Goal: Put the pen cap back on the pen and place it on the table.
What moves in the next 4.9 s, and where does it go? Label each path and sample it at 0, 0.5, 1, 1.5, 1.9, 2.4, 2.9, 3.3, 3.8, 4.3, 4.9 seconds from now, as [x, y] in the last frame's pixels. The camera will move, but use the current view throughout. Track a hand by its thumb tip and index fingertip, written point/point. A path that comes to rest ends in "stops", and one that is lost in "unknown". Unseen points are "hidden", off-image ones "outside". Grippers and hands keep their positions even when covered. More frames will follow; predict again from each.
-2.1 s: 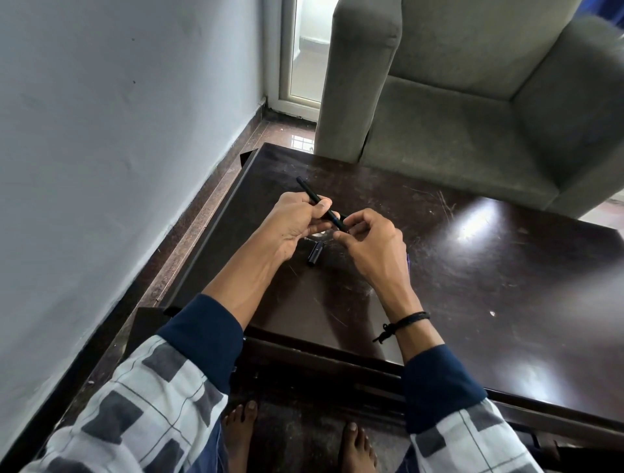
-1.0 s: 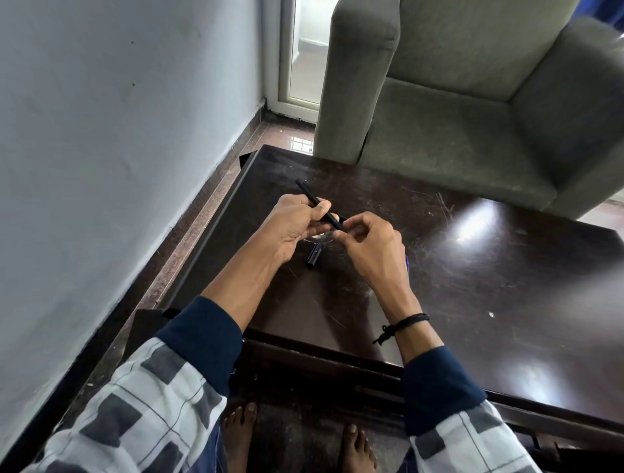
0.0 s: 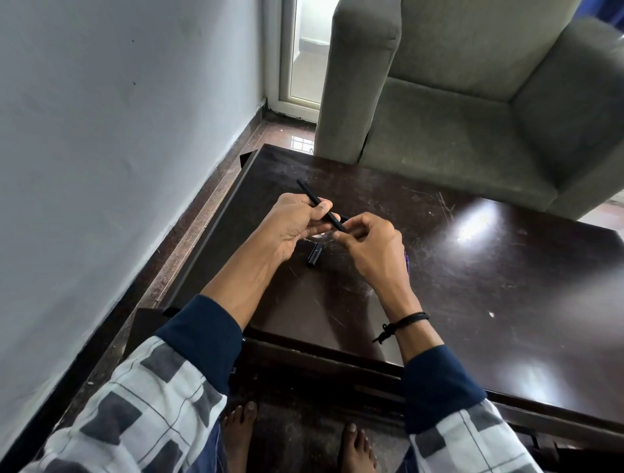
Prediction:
black pen: [317, 201] [319, 202] [318, 202] [319, 203] [318, 203] [320, 203] [320, 203] [314, 198] [285, 188] [293, 191] [308, 189]
blue pen tip section: [340, 227] [339, 225] [338, 225] [340, 226] [341, 226] [339, 225] [339, 225] [339, 220] [316, 207] [321, 212] [322, 223]
black pen cap: [314, 255] [314, 255] [314, 255] [314, 255] [314, 255] [314, 255] [314, 255] [314, 255] [314, 255] [323, 262] [343, 237]
left hand: [327, 209]/[331, 211] [329, 211]/[333, 211] [328, 211]/[333, 209] [330, 212]/[336, 212] [328, 211]/[333, 210] [330, 212]/[335, 212] [331, 212]/[334, 213] [322, 201]/[327, 203] [290, 184]/[292, 182] [297, 186]/[302, 186] [316, 187]/[319, 189]
right hand: [336, 231]/[343, 228] [342, 231]/[344, 235] [341, 228]/[341, 231] [338, 228]/[342, 231] [335, 231]/[345, 232] [341, 229]/[344, 237] [341, 230]/[344, 237] [337, 225]/[345, 227] [328, 258]/[318, 244] [326, 266]/[320, 252] [343, 243]/[344, 237]

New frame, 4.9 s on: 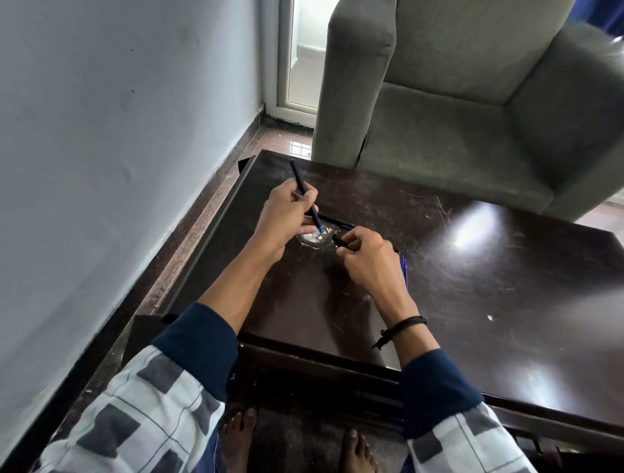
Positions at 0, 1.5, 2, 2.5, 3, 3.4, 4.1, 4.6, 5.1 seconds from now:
black pen: [305, 195] [321, 204] [323, 207] [327, 209] [333, 206] [332, 210] [370, 237] [370, 236] [339, 225]
black pen cap: [340, 242] [339, 237] [339, 235] [344, 237] [351, 235] [356, 225] [392, 222] [394, 222] [363, 232]
left hand: [313, 192]/[316, 194] [329, 206]/[331, 206] [331, 214]/[334, 214] [336, 216]/[338, 216] [338, 208]/[341, 207] [324, 201]/[327, 201] [352, 257]/[351, 247] [351, 253]/[353, 244] [311, 218]/[308, 207]
right hand: [340, 248]/[342, 242] [339, 244]/[343, 238] [341, 243]/[343, 237] [347, 246]/[347, 241] [344, 242]/[348, 231] [363, 235]/[359, 227] [383, 223]/[388, 217] [383, 223]/[398, 217] [371, 233]/[376, 236]

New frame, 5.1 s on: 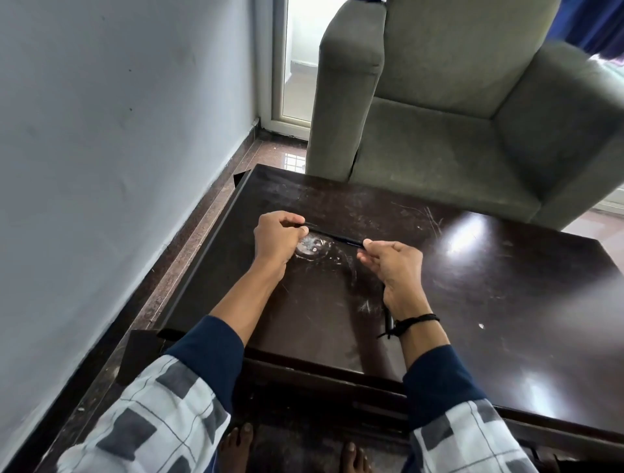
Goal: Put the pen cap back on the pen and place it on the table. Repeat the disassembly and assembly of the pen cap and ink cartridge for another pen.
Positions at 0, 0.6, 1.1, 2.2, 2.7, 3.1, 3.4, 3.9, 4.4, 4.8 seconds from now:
black pen: [387, 311] [387, 311] [387, 311] [383, 306] [345, 297] [334, 267] [333, 263] [370, 300] [344, 288] [353, 251]
black pen cap: hidden hidden [387, 275] [372, 274] [325, 263] [326, 255] [322, 251] [312, 258] [302, 286] [302, 286]
left hand: [305, 231]/[302, 220] [291, 225]/[297, 222] [293, 217]/[295, 216] [313, 242]/[312, 237] [324, 257]/[325, 253] [328, 250]/[328, 246] [321, 245]/[323, 241] [314, 244]/[318, 240] [330, 263]/[317, 268] [341, 250]/[338, 250]
right hand: [363, 245]/[368, 248] [354, 244]/[357, 243] [379, 243]/[376, 239] [373, 283]/[379, 270] [326, 276]/[332, 270] [336, 267]/[323, 265] [330, 260]/[324, 245] [344, 268]/[344, 274] [350, 258]/[346, 260] [363, 242]/[362, 243]

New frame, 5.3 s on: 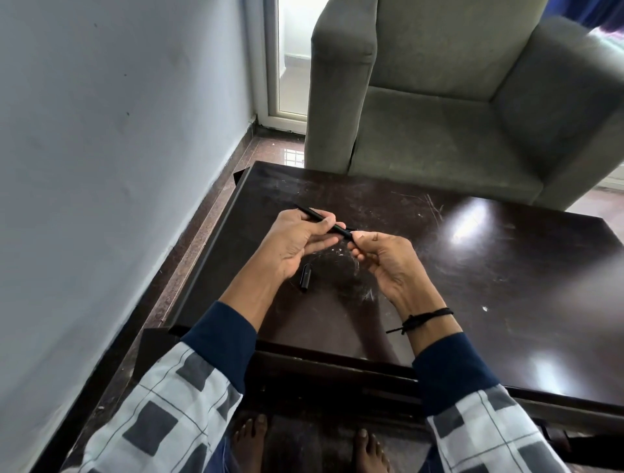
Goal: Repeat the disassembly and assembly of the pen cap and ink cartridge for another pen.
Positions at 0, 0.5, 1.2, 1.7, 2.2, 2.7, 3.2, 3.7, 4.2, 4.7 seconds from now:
right hand: [352, 239]/[348, 241] [345, 231]/[346, 232] [343, 238]/[346, 238] [344, 230]/[347, 234] [347, 228]/[345, 236] [347, 233]/[344, 240] [343, 238]/[345, 239] [342, 231]/[345, 233] [345, 224]/[344, 232] [344, 230]/[341, 238]

